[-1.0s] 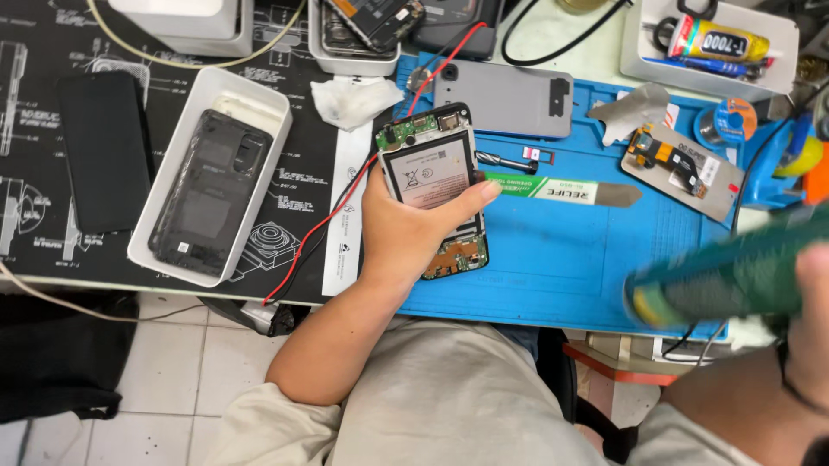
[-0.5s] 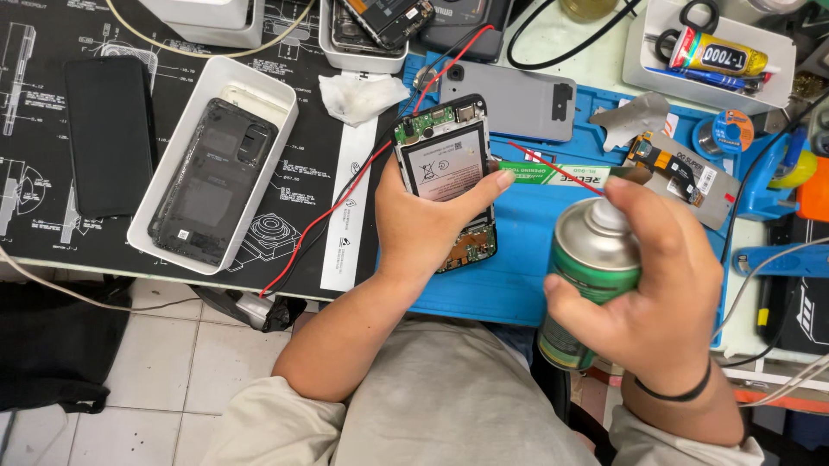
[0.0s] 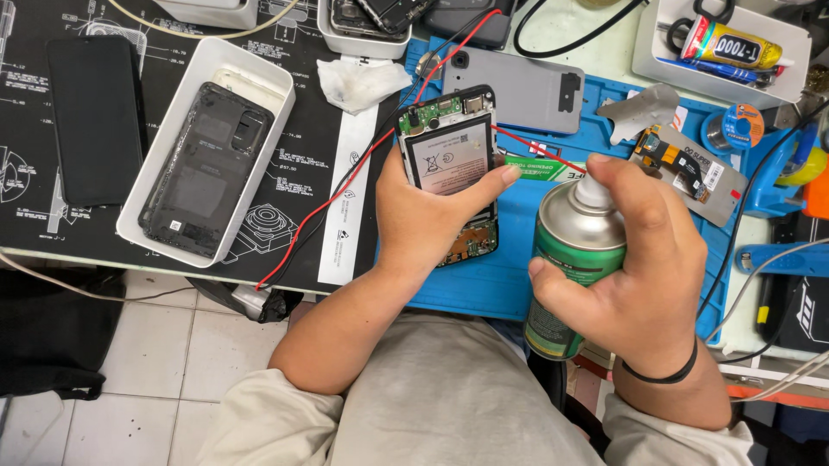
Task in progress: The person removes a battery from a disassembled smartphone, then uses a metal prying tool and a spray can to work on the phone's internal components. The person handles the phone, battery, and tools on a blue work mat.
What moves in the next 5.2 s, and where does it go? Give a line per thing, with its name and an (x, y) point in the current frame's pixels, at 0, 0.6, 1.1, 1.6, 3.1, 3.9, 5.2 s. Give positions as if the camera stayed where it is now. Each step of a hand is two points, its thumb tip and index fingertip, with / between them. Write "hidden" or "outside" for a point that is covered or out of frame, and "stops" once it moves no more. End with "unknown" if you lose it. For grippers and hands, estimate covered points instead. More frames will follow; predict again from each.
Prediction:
opened smartphone with exposed battery: (451, 175) (451, 175) (453, 177) (449, 176) (455, 180) (456, 190) (474, 200)
green spray can: (574, 268) (576, 269) (578, 275) (577, 284) (710, 252) stops
metal prying tool with green and white label: (560, 170) (568, 171) (571, 176) (572, 176) (567, 154) (574, 193) (598, 234)
left hand: (509, 174)/(470, 137) (511, 173)/(466, 140) (512, 178)/(471, 141) (508, 176)/(468, 140) (503, 171)/(482, 149) (503, 190)/(488, 171) (523, 215)/(512, 191)
right hand: (543, 256)/(603, 162) (547, 255)/(605, 165) (548, 259)/(603, 172) (543, 269)/(594, 183) (624, 231)/(642, 198) (524, 184)/(527, 173) (541, 211)/(549, 195)

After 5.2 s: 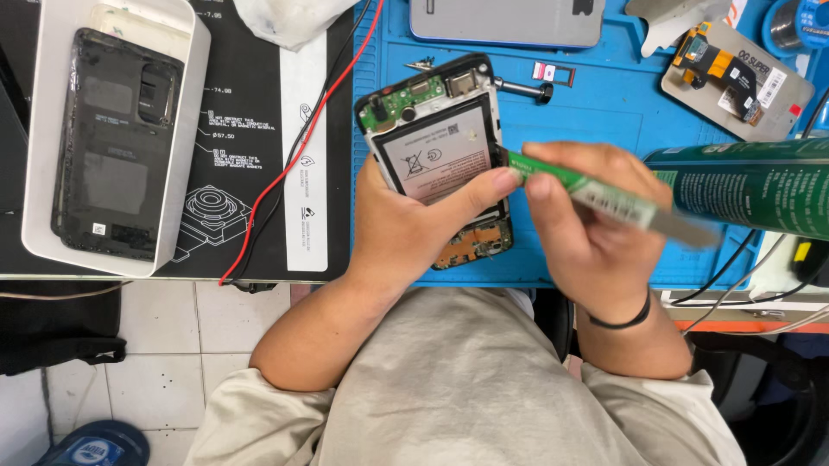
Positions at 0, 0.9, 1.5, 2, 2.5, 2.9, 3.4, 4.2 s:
opened smartphone with exposed battery: (440, 162) (437, 165) (457, 184) (464, 183) (462, 188) (475, 198) (473, 194) (460, 176)
metal prying tool with green and white label: (604, 197) (640, 261) (612, 150) (615, 136) (650, 153) (657, 148) (683, 149) (656, 247)
left hand: (505, 178)/(490, 143) (481, 167)/(475, 148) (506, 198)/(496, 157) (510, 196)/(493, 157) (508, 203)/(491, 162) (521, 216)/(515, 171) (515, 214)/(509, 169) (499, 189)/(488, 147)
right hand: (530, 167)/(539, 145) (632, 262)/(626, 199) (530, 155)/(539, 135) (561, 139)/(547, 132) (561, 165)/(578, 130) (562, 156)/(577, 132) (637, 133)/(607, 125) (561, 230)/(575, 195)

